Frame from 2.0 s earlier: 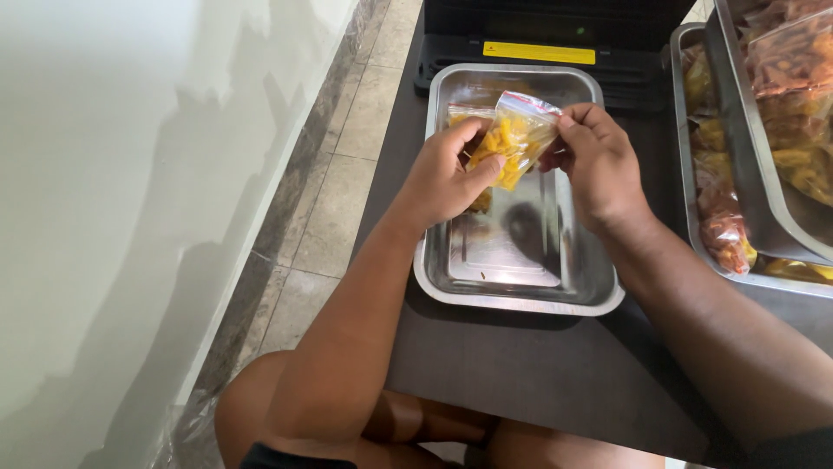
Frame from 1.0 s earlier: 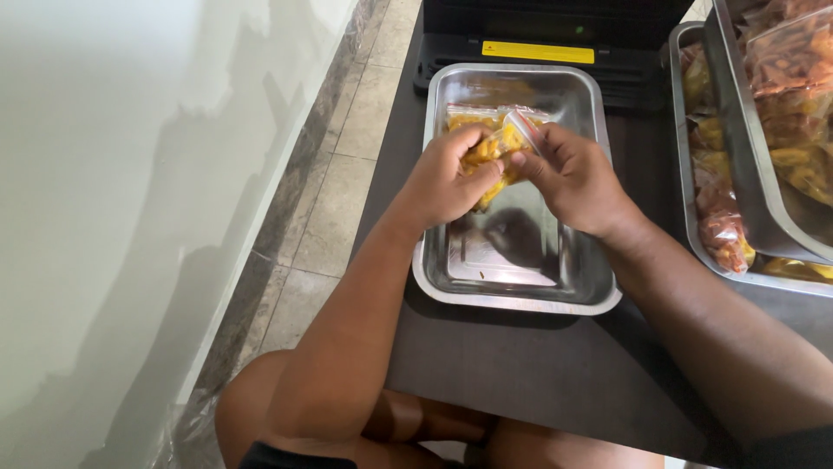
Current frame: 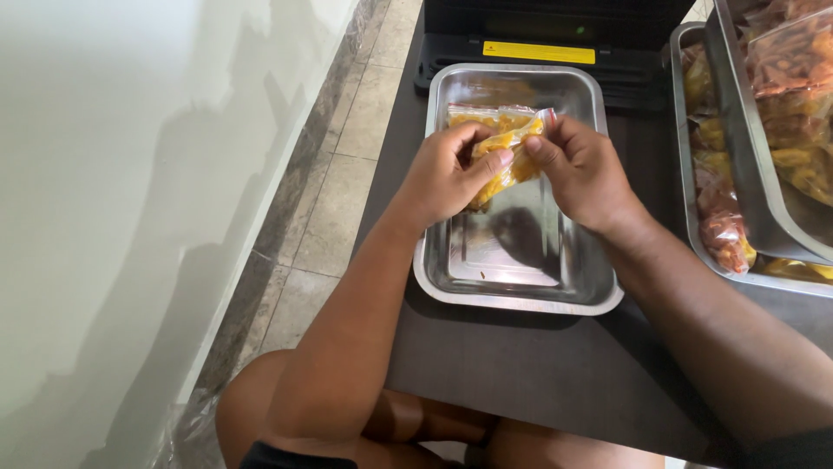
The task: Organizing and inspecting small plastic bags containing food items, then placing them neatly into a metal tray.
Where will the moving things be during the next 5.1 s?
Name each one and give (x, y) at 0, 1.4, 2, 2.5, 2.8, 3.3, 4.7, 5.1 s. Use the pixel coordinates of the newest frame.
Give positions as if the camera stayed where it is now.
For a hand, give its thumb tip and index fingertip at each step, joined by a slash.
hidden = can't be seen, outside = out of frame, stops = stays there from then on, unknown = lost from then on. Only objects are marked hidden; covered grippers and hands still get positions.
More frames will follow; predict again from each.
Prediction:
small zip bag of yellow food: (509, 156) (524, 145) (510, 166) (515, 151) (508, 156) (507, 163) (509, 176) (505, 165)
left hand: (509, 159)/(503, 146) (504, 159)/(493, 157) (479, 140)/(495, 110) (508, 167)/(503, 147) (512, 171)/(505, 148) (495, 147)/(498, 146) (495, 158)/(489, 161) (467, 129)/(472, 129)
right hand: (522, 136)/(524, 146) (561, 120)/(543, 136) (508, 166)/(518, 156) (510, 163)/(526, 144) (511, 154)/(526, 146) (516, 150)/(525, 139) (506, 166)/(518, 151) (516, 145)/(523, 137)

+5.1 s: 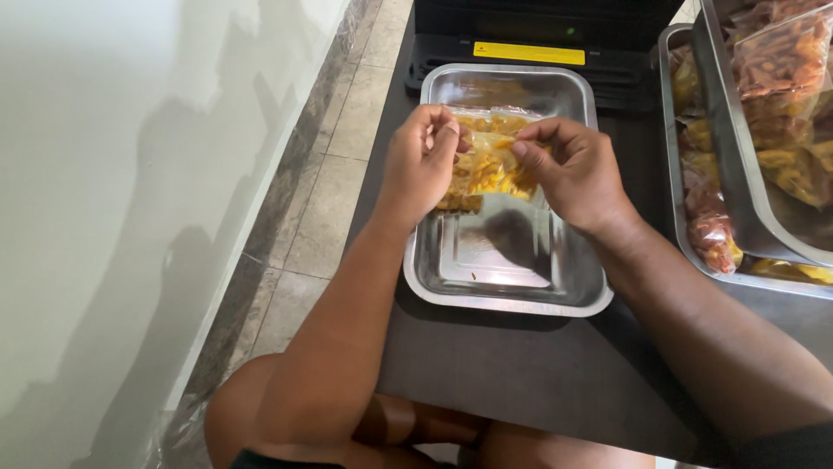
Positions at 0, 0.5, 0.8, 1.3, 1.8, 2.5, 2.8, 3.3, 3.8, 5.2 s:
small zip bag of yellow food: (495, 167) (496, 168) (508, 157) (469, 147) (481, 200) (484, 162) (480, 163) (522, 145) (508, 147) (507, 165)
left hand: (456, 131)/(462, 131) (457, 120)/(464, 136) (502, 166)/(493, 162) (485, 146)/(464, 110) (502, 198)/(472, 106) (486, 165)/(487, 107) (488, 154)/(474, 97) (504, 176)/(495, 139) (500, 172)/(501, 148) (501, 174)/(501, 164)
right hand: (505, 147)/(513, 139) (509, 145)/(519, 138) (513, 140)/(524, 134) (500, 156)/(504, 136) (496, 184)/(502, 128) (525, 171)/(519, 111) (506, 182)/(501, 133) (511, 181)/(523, 119) (510, 179)/(525, 111) (503, 175)/(506, 148)

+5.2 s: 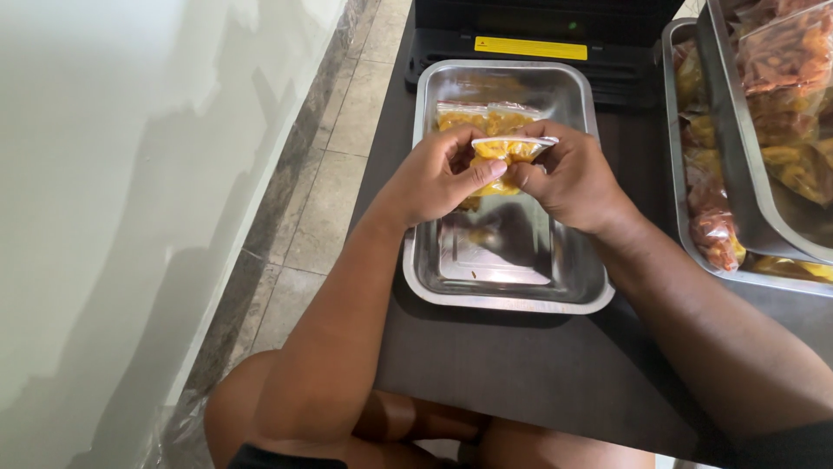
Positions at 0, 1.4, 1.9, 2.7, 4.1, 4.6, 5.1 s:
small zip bag of yellow food: (508, 162) (495, 132) (493, 176) (496, 182) (520, 191) stops
left hand: (502, 170)/(502, 160) (475, 131)/(467, 127) (462, 134)/(457, 104) (473, 150)/(481, 147) (475, 138)/(484, 133) (478, 138)/(483, 131) (484, 142)/(483, 123)
right hand: (504, 171)/(507, 143) (502, 163)/(505, 138) (503, 189)/(505, 172) (492, 202)/(507, 179) (715, 182)/(733, 80) unknown

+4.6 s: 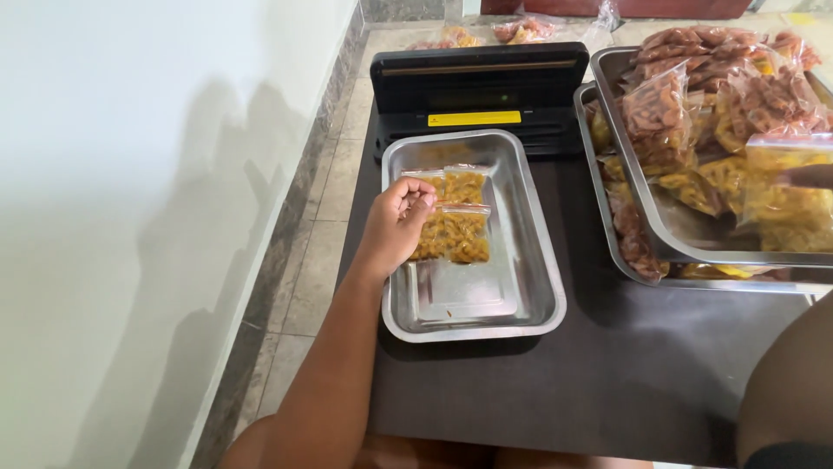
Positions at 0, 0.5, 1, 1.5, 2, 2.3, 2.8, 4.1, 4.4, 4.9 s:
small zip bag of yellow food: hidden (783, 147) (474, 244) (456, 239) (450, 225) (459, 230) (462, 237) (464, 237) (466, 224) (448, 211)
left hand: (429, 198)/(433, 192) (433, 201)/(432, 186) (426, 209)/(453, 207) (455, 236)/(448, 227) (436, 222)/(438, 211) (444, 221)/(445, 229) (443, 210)/(434, 240) (440, 212)/(437, 234) (471, 254)/(446, 250) (450, 226)/(438, 201)

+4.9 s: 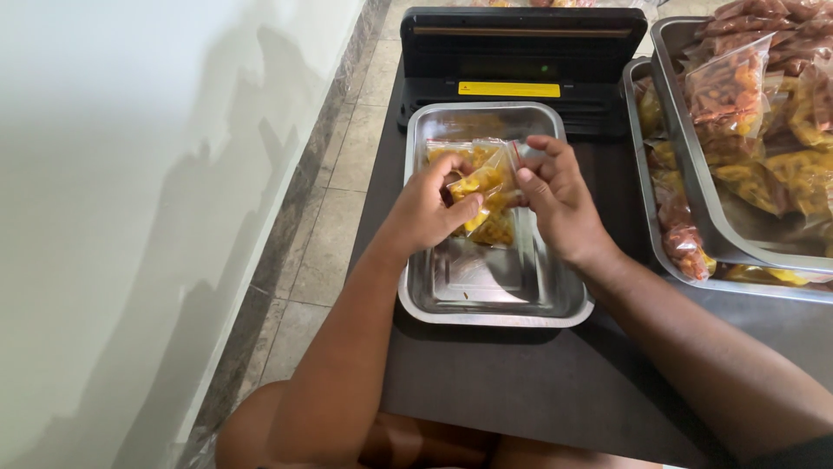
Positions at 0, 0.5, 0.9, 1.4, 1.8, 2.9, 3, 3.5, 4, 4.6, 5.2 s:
small zip bag of yellow food: (483, 186) (482, 174) (501, 188) (498, 211) (483, 188) (475, 198) (469, 206) (457, 258) (445, 272) (439, 258) (438, 256)
left hand: (484, 203)/(473, 174) (471, 185)/(462, 149) (484, 213)/(479, 159) (497, 228)/(479, 218) (480, 192)/(469, 199) (480, 182)/(472, 156) (455, 158)/(448, 137) (421, 140)/(425, 126) (422, 141)/(428, 127) (425, 141)/(430, 126) (494, 199)/(489, 179)
right hand: (523, 170)/(532, 138) (495, 196)/(516, 144) (496, 202)/(523, 137) (494, 198)/(499, 188) (497, 201)/(509, 145) (489, 214)/(487, 184) (487, 225)/(481, 194) (476, 263)/(461, 221) (470, 287)/(469, 288) (470, 289)/(458, 274) (473, 294)/(465, 266)

